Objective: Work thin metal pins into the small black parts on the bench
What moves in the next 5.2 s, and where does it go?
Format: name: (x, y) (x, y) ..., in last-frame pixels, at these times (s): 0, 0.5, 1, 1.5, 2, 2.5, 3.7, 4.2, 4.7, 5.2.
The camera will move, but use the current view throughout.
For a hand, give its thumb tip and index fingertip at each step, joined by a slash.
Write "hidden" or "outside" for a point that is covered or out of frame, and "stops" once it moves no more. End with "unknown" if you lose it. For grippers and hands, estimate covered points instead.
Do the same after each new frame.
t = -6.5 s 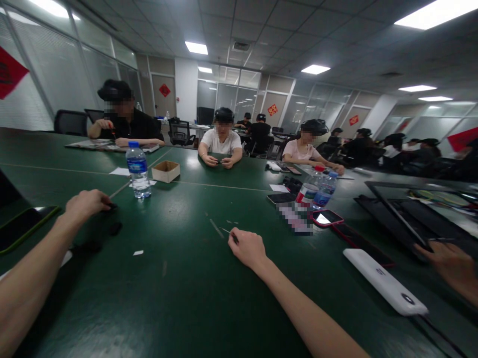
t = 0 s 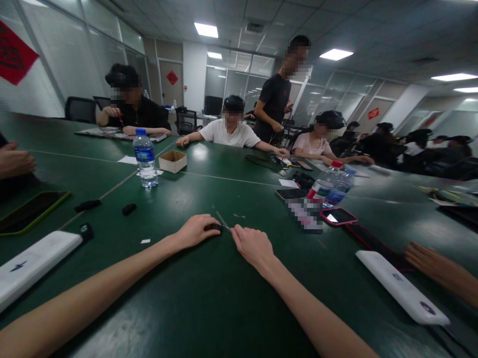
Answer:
left hand: (220, 232)/(221, 227) (220, 231)/(222, 226) (219, 233)/(221, 227) (218, 234)/(220, 229) (220, 231)/(221, 225) (219, 228)/(220, 224) (214, 221)/(219, 219) (215, 225)/(221, 220) (216, 231)/(222, 227) (218, 229)/(222, 225)
right hand: (232, 231)/(236, 234) (229, 232)/(237, 239) (228, 233)/(235, 239) (227, 233)/(230, 244) (230, 231)/(236, 239) (234, 231)/(240, 238) stops

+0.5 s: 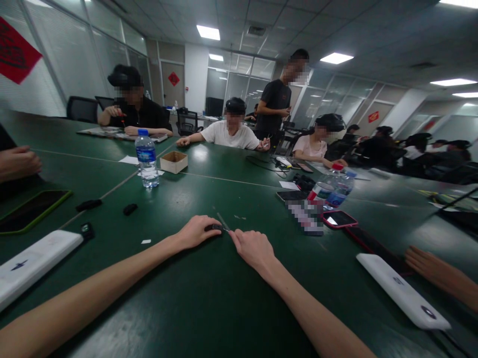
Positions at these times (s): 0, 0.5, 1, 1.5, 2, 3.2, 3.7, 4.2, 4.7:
left hand: (221, 232)/(222, 227) (219, 234)/(221, 228) (219, 235)/(220, 230) (221, 232)/(222, 226) (220, 229)/(220, 225) (215, 222)/(220, 221) (216, 226)/(222, 221) (217, 232)/(223, 228) (219, 231)/(222, 226)

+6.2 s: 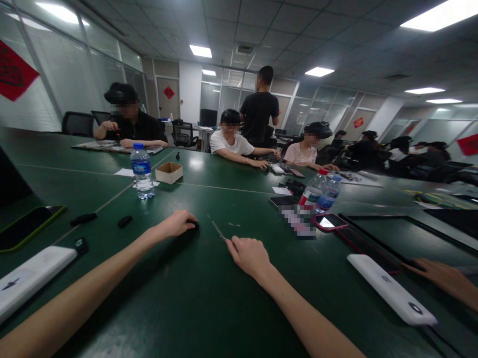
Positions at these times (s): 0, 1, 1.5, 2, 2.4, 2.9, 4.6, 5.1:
small black plastic part: (193, 224) (170, 213) (172, 213) (172, 210) (171, 210) (172, 211) hidden hidden
left hand: (195, 225)/(199, 224) (173, 210)/(174, 209) stops

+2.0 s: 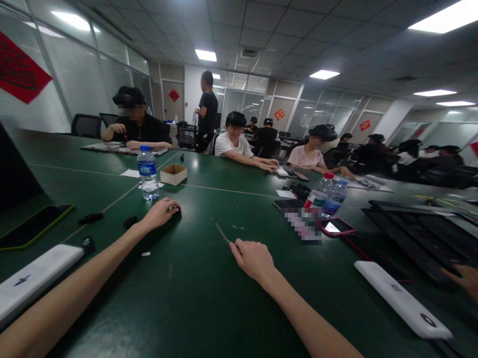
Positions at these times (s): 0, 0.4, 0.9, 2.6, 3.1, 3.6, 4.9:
small black plastic part: (176, 212) (176, 211) (177, 213) hidden hidden (94, 219) (101, 224)
small black plastic part: (87, 244) (87, 244) (87, 244) (87, 244) (87, 244) (87, 244) (200, 233)

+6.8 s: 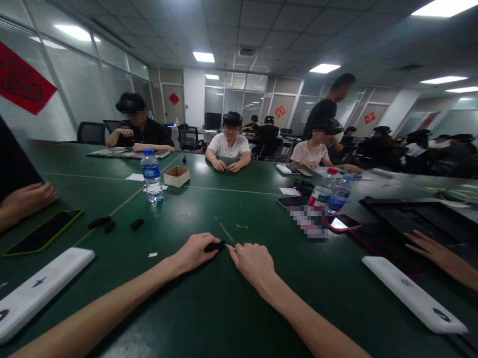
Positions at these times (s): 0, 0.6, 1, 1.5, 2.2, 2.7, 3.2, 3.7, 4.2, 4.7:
thin metal pin tool: (227, 246) (229, 247) (228, 246) (227, 250) (230, 253) (231, 253) (232, 253) (230, 253) (230, 255) (222, 263)
left hand: (215, 251)/(221, 243) (217, 252)/(220, 246) (219, 249)/(219, 245) (220, 251)/(220, 246) (221, 255)/(223, 249) (223, 254)/(221, 249) (222, 254)/(223, 249) (221, 254)/(223, 250) (221, 255)/(223, 252) (221, 255)/(224, 254)
right hand: (229, 248)/(237, 253) (230, 248)/(237, 254) (230, 248)/(238, 253) (229, 249)/(239, 254) (231, 254)/(241, 262) (232, 253)/(241, 260) (232, 254)/(241, 261) (232, 254)/(241, 259) (232, 254)/(241, 259) (223, 262)/(230, 263)

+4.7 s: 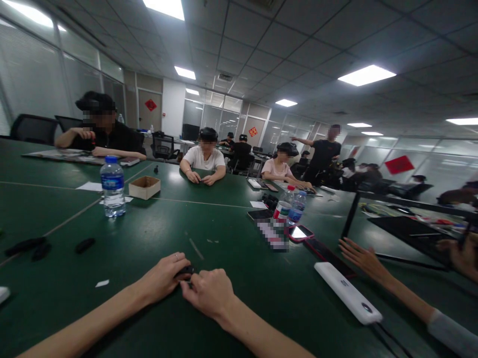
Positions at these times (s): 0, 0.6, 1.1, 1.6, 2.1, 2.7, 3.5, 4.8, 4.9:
thin metal pin tool: (188, 281) (196, 263) stops
small black plastic part: (185, 271) (182, 263) (183, 262) (183, 263) (179, 262) (182, 265) (187, 259) (183, 265) (184, 265)
left hand: (188, 272)/(191, 271) (188, 266)/(190, 259) (189, 266)/(193, 256) (188, 265)/(194, 258) (185, 265)/(188, 253) (186, 266)/(194, 258) (187, 261)/(193, 254) (189, 268)/(194, 255) (189, 268)/(193, 256)
right hand: (189, 280)/(197, 280) (201, 263)/(210, 270) (200, 263)/(208, 270) (200, 263)/(208, 270) (200, 265)/(208, 271) (199, 265)/(207, 270) (201, 262)/(208, 269) (197, 265)/(204, 272) (197, 266)/(204, 273)

